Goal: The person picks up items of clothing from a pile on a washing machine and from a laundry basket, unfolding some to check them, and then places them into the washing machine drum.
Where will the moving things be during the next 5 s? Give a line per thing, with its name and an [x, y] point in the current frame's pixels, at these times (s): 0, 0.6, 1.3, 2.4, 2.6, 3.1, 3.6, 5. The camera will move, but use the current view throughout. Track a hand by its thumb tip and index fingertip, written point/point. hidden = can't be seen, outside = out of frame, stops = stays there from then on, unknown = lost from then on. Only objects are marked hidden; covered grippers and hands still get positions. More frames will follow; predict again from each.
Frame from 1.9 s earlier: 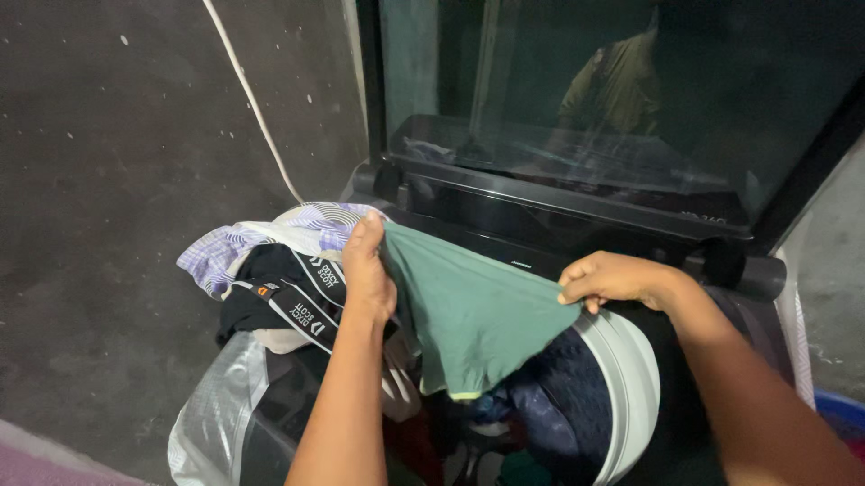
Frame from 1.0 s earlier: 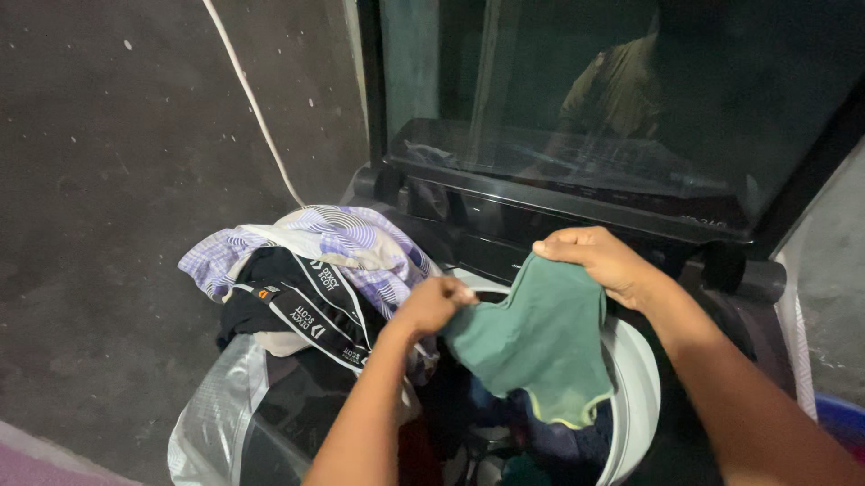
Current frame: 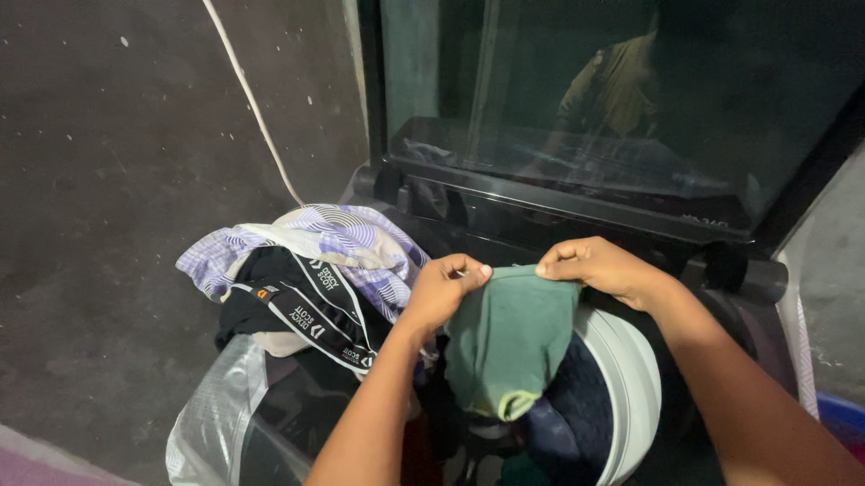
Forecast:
green underwear: [511, 337] [496, 333] [517, 305] [501, 305] [498, 311] [527, 362] [501, 334] [517, 335]
left hand: [488, 271]/[484, 281] [472, 271]/[469, 275] [445, 248]/[424, 285] [415, 246]/[405, 244] [427, 252]/[415, 251] [555, 338]/[519, 333] [496, 281]/[500, 263] [532, 309]/[518, 289]
right hand: [539, 270]/[535, 279] [555, 266]/[554, 276] [603, 187]/[598, 196] [551, 285]/[522, 256] [556, 304]/[535, 299] [540, 266]/[557, 288] [549, 313]/[529, 300] [528, 289]/[523, 266]

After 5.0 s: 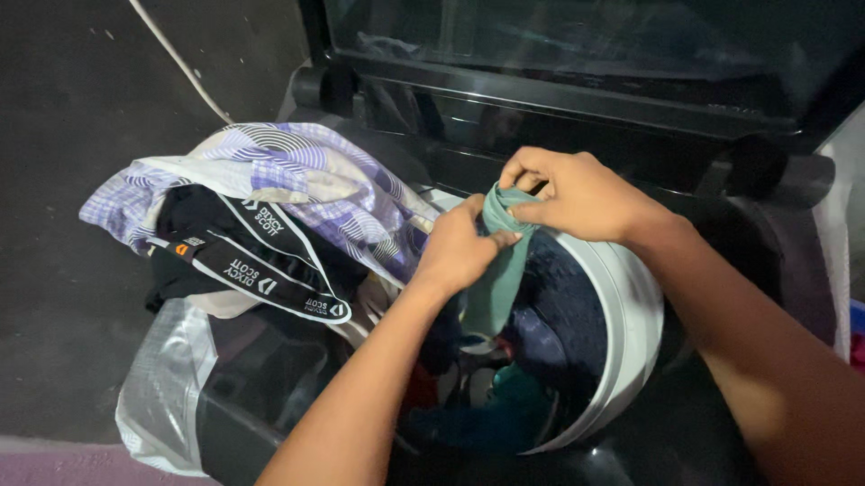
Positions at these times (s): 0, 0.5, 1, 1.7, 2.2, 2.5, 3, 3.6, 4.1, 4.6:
green underwear: [500, 270] [512, 267] [532, 302] [544, 383] [530, 393] [530, 393] [530, 393] hidden hidden hidden
left hand: [517, 237]/[499, 213] [513, 235]/[498, 234] [497, 221]/[492, 217] [411, 187]/[393, 185] [431, 187]/[423, 188] [480, 215]/[470, 215] [545, 274]/[540, 241] [655, 318]/[669, 286] outside outside
right hand: [513, 215]/[505, 185] [526, 237]/[521, 205] [540, 272]/[519, 248] [551, 365]/[542, 369] [497, 380]/[497, 376] [499, 328]/[485, 321] [649, 291]/[643, 280] [735, 215]/[727, 215] outside outside

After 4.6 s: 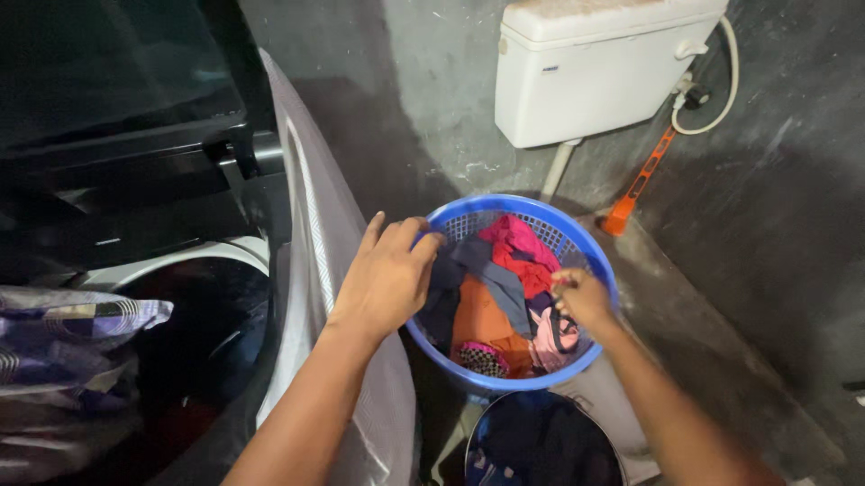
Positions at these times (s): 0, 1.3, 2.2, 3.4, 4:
red underwear: [523, 271] [511, 263] [524, 252] outside [57, 441]
purple underwear: hidden hidden hidden [145, 307] [116, 313]
left hand: [428, 258]/[438, 240] [418, 258]/[423, 245] [428, 263]/[431, 254] outside [125, 338]/[135, 335]
right hand: [555, 287]/[553, 276] [519, 297]/[512, 287] [561, 231]/[555, 219] [53, 262]/[38, 234] [33, 240]/[27, 231]

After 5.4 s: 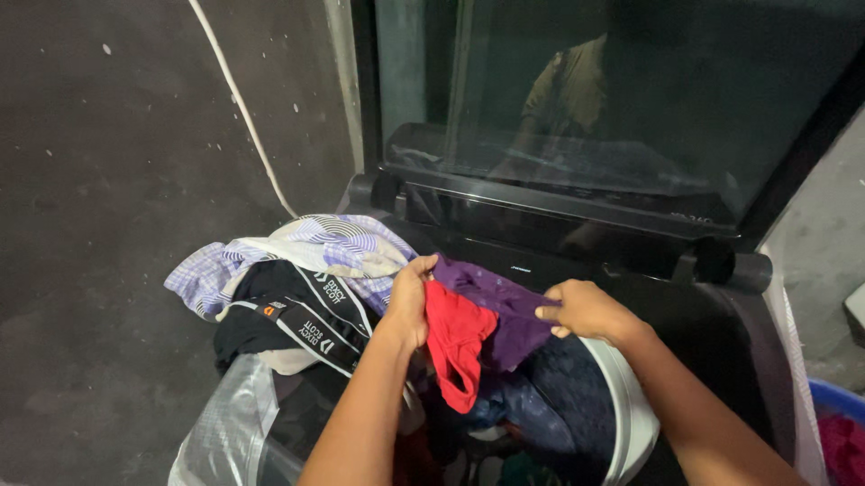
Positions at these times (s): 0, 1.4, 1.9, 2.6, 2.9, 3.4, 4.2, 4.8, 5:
red underwear: [457, 337] [464, 350] [451, 374] [460, 347] [446, 363] [446, 362] [454, 360] [453, 380] [450, 386]
purple underwear: [506, 311] [506, 296] [526, 287] [514, 296] [519, 346] [509, 356] [488, 331] [530, 344] [533, 336]
left hand: [436, 257]/[453, 269] [447, 259]/[479, 270] [476, 283]/[492, 294] [459, 270]/[471, 256] [464, 282]/[458, 284] [438, 300]/[434, 299] [467, 275]/[464, 274] [457, 309]/[446, 311] [472, 324]/[451, 320]
right hand: [540, 316]/[547, 315] [528, 313]/[523, 308] [566, 249]/[547, 254] [539, 285]/[537, 264] [570, 336]/[556, 306] [542, 331]/[506, 293] [514, 396]/[491, 356] [560, 320]/[563, 318] [555, 309]/[556, 302]

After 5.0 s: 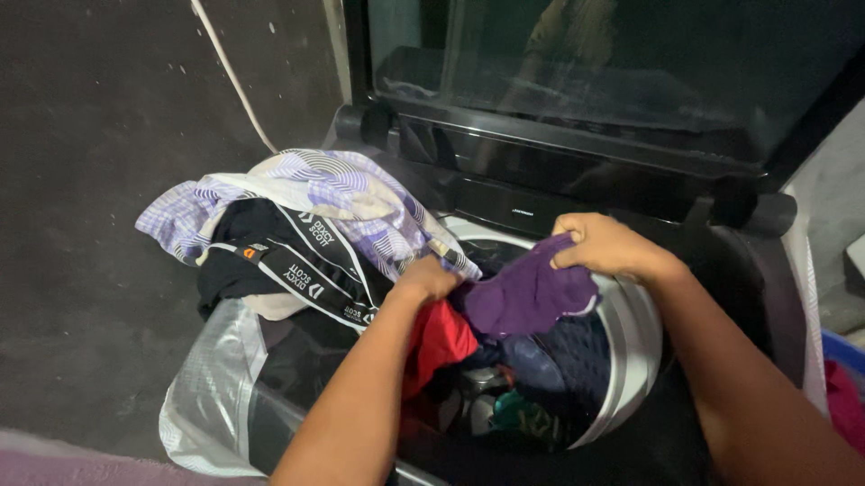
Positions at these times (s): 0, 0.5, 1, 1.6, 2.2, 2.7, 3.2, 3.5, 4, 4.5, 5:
red underwear: [438, 342] [437, 337] [454, 323] [464, 324] [497, 285] [537, 306] [512, 295] [509, 291] [483, 269] [474, 262] [494, 247]
purple underwear: [528, 293] [544, 350] [557, 377] [528, 380] stops
left hand: [462, 278]/[440, 274] [448, 304]/[443, 292] [467, 286]/[464, 278] [470, 282]/[471, 278] [471, 271]/[465, 253] [489, 264]/[474, 257] [504, 277]/[490, 253] [490, 249]/[480, 247] [482, 229]/[473, 223] [441, 215]/[445, 224] [447, 220]/[475, 226]
right hand: [553, 265]/[554, 257] [549, 321]/[531, 302] [553, 369]/[540, 349] [498, 322]/[488, 280] [526, 237]/[527, 248] [532, 225]/[532, 241] [525, 221]/[524, 232] [518, 234]/[517, 238] [489, 280]/[504, 227] [526, 225]/[500, 228] [506, 232]/[494, 209]

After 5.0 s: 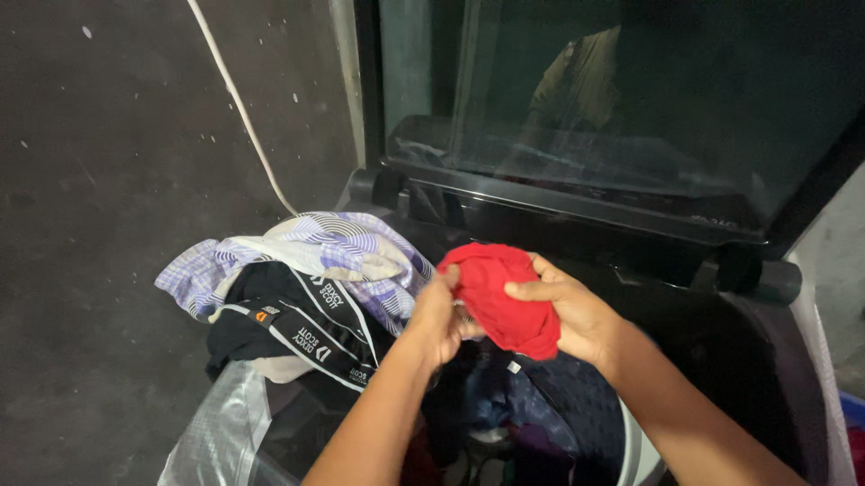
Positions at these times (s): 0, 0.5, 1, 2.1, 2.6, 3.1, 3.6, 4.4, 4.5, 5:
red underwear: [503, 297] [482, 291] [500, 309] [502, 341] [508, 328] [529, 357] [499, 345] [504, 356] [506, 353] [507, 327]
left hand: [458, 270]/[485, 275] [452, 254]/[484, 254] [464, 274]/[482, 269] [467, 284]/[461, 304] [456, 280]/[442, 302] [481, 282]/[477, 275] [511, 307]/[500, 291] [363, 208]/[373, 209] [272, 206]/[286, 203] [124, 309]/[132, 292]
right hand: [513, 285]/[502, 262] [531, 266]/[507, 267] [518, 263]/[479, 280] [536, 275]/[546, 325] [548, 269]/[543, 291] [529, 292]/[518, 297] [527, 289]/[515, 292] [517, 293]/[514, 299] [517, 290]/[516, 297] [526, 275]/[526, 282]

